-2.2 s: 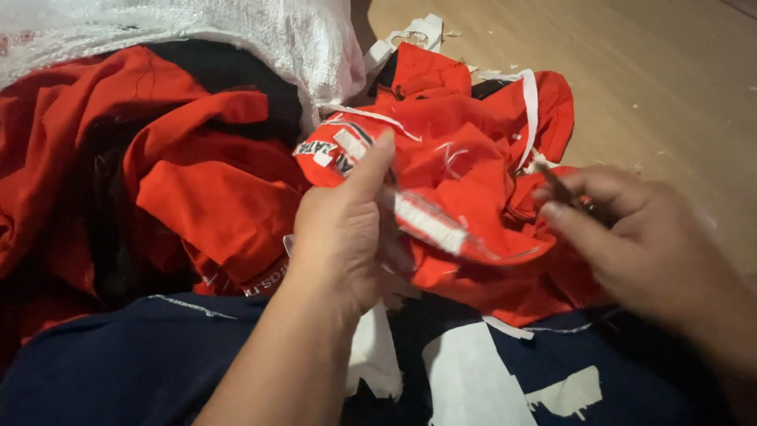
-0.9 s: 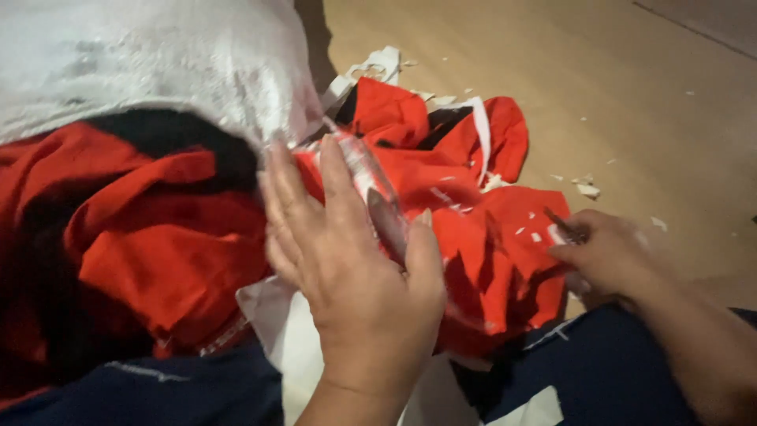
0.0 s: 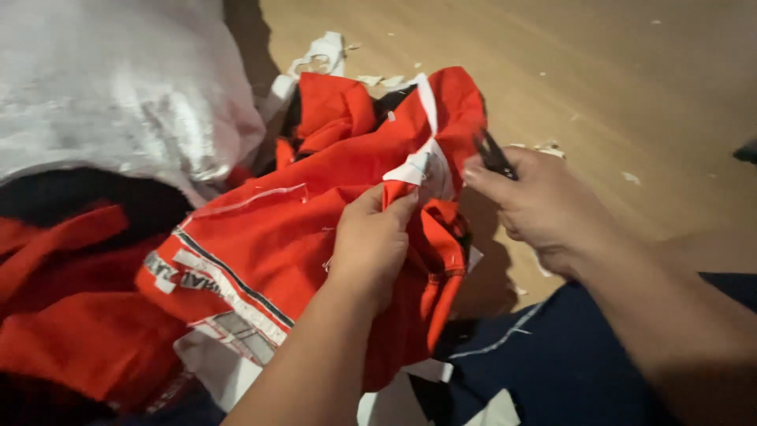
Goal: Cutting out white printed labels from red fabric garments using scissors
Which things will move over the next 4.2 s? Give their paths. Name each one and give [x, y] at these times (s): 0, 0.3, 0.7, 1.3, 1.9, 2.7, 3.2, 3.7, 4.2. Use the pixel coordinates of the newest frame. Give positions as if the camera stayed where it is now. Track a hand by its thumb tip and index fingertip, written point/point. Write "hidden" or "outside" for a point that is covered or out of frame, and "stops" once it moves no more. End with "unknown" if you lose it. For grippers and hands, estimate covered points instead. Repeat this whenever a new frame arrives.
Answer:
red garment with white label: [349, 225] [380, 228] [402, 227] [410, 228] [411, 224] [404, 222] [404, 222] [410, 218] [410, 220]
black thread snips: [494, 156] [476, 128] [535, 98] [537, 112] [532, 116] [495, 161] [470, 179] [491, 158] [508, 129]
left hand: [420, 195]/[427, 189] [405, 188]/[412, 175] [381, 188]/[384, 177] [345, 145]/[407, 168] [366, 154]/[379, 173] [369, 168]/[387, 244] [371, 141]/[291, 82] [441, 181]/[385, 103] [398, 181]/[381, 132]
right hand: [468, 172]/[469, 174] [435, 163]/[438, 157] [493, 117]/[496, 115] [493, 129]/[496, 117] [491, 130]/[491, 139] [453, 178]/[440, 184] [432, 199]/[466, 210] [449, 173]/[446, 163] [463, 156]/[469, 160]

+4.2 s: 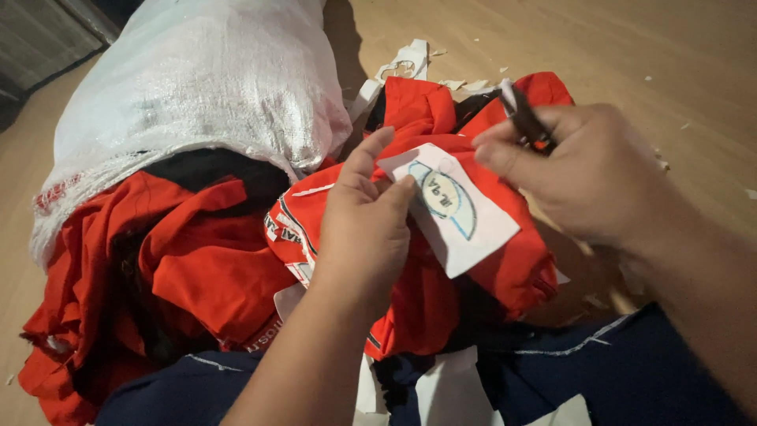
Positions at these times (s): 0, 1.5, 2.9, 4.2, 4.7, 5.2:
red garment with white label: [426, 219] [427, 218] [428, 218] [424, 213] [421, 207] [416, 203]
black thread snips: [528, 122] [485, 186] [486, 185] [513, 144] [516, 143] [506, 159]
left hand: [411, 180]/[395, 131] [409, 182]/[379, 169] [423, 175]/[392, 159] [388, 194]/[349, 190] [439, 195]/[413, 196] [448, 192]/[428, 202]
right hand: [479, 152]/[486, 156] [477, 202]/[469, 169] [483, 195]/[477, 174] [487, 177]/[487, 161] [490, 169]/[482, 157] [518, 156]/[490, 168]

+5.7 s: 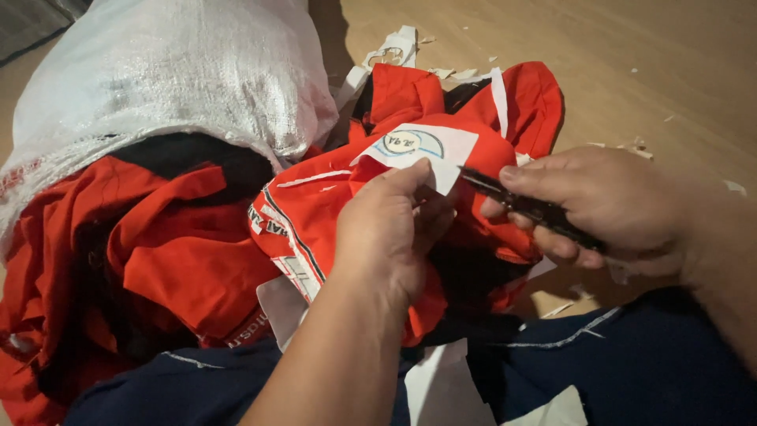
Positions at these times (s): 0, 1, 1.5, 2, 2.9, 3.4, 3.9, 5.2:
black thread snips: [520, 204] [514, 194] [515, 191] [511, 188] [513, 190] [511, 188] [514, 189] [510, 199]
left hand: [425, 165]/[425, 169] [446, 171]/[436, 182] [450, 172]/[442, 181] [460, 175]/[449, 181] [455, 178]/[436, 167] [462, 178]/[453, 171] [460, 187]/[451, 190] [439, 169]/[434, 184]
right hand: [504, 171]/[486, 228] [506, 175]/[482, 210] [510, 170]/[488, 206] [508, 170]/[486, 205] [514, 171]/[488, 214] [509, 171]/[499, 209] [514, 177]/[535, 213] [507, 187]/[500, 219]

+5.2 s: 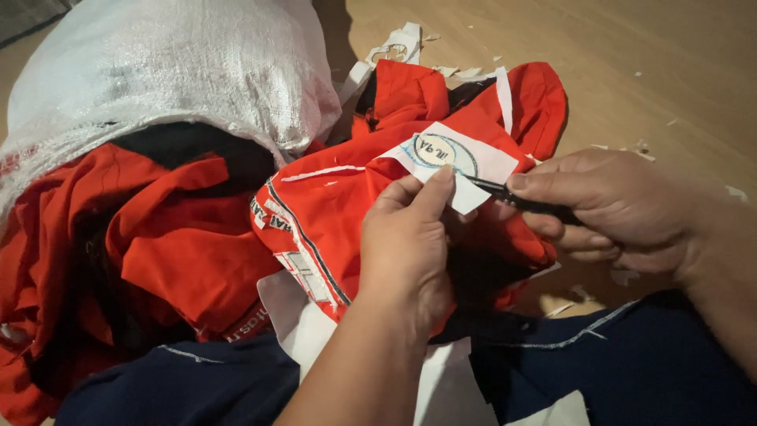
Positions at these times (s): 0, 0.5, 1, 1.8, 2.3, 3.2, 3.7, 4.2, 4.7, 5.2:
black thread snips: [516, 196] [526, 190] [519, 192] [515, 191] [515, 199] [522, 198] [508, 196] [503, 185] [494, 192] [496, 189]
left hand: [446, 164]/[441, 179] [464, 178]/[470, 185] [470, 188]/[476, 179] [466, 188]/[458, 190] [453, 192]/[452, 210] [477, 205]/[478, 191] [464, 194]/[448, 170] [436, 176]/[448, 196] [436, 184]/[450, 211] [442, 179]/[455, 200]
right hand: [513, 184]/[505, 217] [532, 173]/[518, 217] [520, 183]/[530, 213] [520, 181]/[529, 211] [527, 184]/[567, 238] [525, 180]/[518, 220] [502, 178]/[512, 216] [501, 181]/[505, 215] [497, 187]/[497, 218] [489, 188]/[465, 211]

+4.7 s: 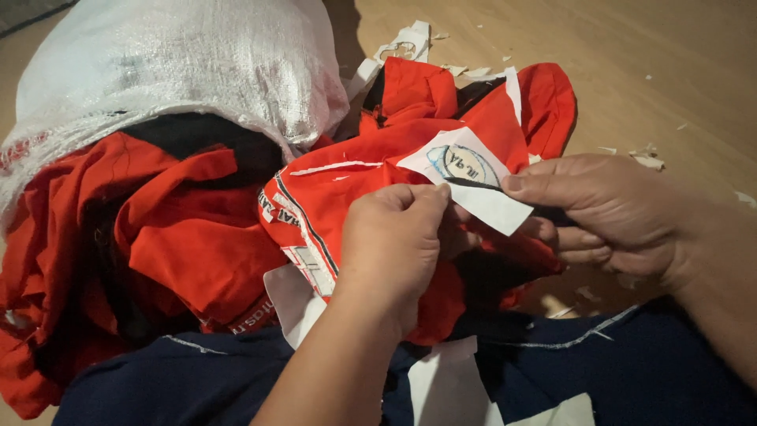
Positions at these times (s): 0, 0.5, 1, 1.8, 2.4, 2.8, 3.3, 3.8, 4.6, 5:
black thread snips: [503, 192] [505, 189] [506, 194] [511, 207] [506, 198] [516, 197] stops
left hand: [446, 183]/[459, 209] [452, 178]/[465, 199] [427, 149]/[428, 177] [431, 164]/[406, 163] [428, 185]/[429, 175] [434, 165]/[433, 163] [429, 161]/[428, 166] [433, 162]/[432, 168] [441, 160]/[438, 166] [441, 164]/[433, 173]
right hand: [506, 187]/[505, 219] [498, 188]/[473, 211] [498, 186]/[491, 206] [496, 186]/[484, 207] [500, 190]/[507, 214] [510, 181]/[508, 215] [519, 178]/[507, 205] [516, 176]/[514, 215] [511, 178]/[491, 197] [511, 180]/[508, 210]

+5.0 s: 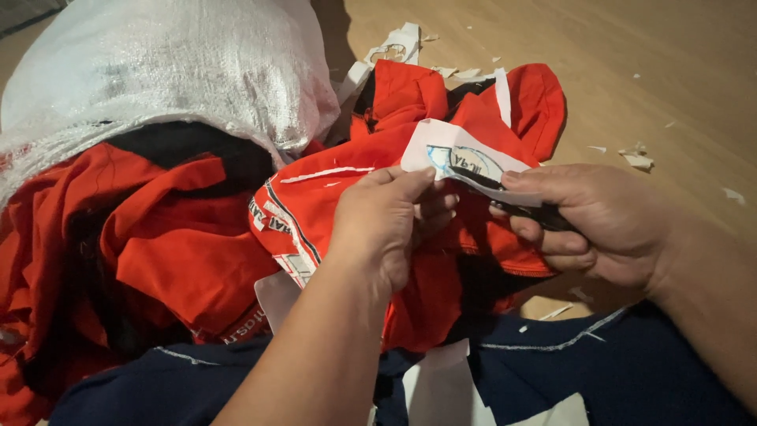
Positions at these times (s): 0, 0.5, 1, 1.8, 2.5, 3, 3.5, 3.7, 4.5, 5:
black thread snips: [511, 198] [503, 196] [505, 195] [499, 197] [494, 198] [493, 192] [493, 195] [495, 200] [497, 199] [491, 200]
left hand: [433, 168]/[424, 177] [433, 175]/[425, 179] [439, 177]/[427, 179] [431, 179]/[425, 170] [428, 173]/[429, 177] [427, 166]/[429, 178] [431, 168]/[424, 182] [433, 168]/[430, 180] [433, 170]/[433, 184] [441, 182]/[445, 192]
right hand: [502, 182]/[500, 213] [498, 185]/[501, 208] [506, 180]/[494, 215] [502, 190]/[491, 220] [492, 193]/[500, 217] [493, 190]/[472, 197] [489, 190]/[487, 205] [490, 185]/[485, 211] [494, 184]/[489, 209] [485, 185]/[487, 210]

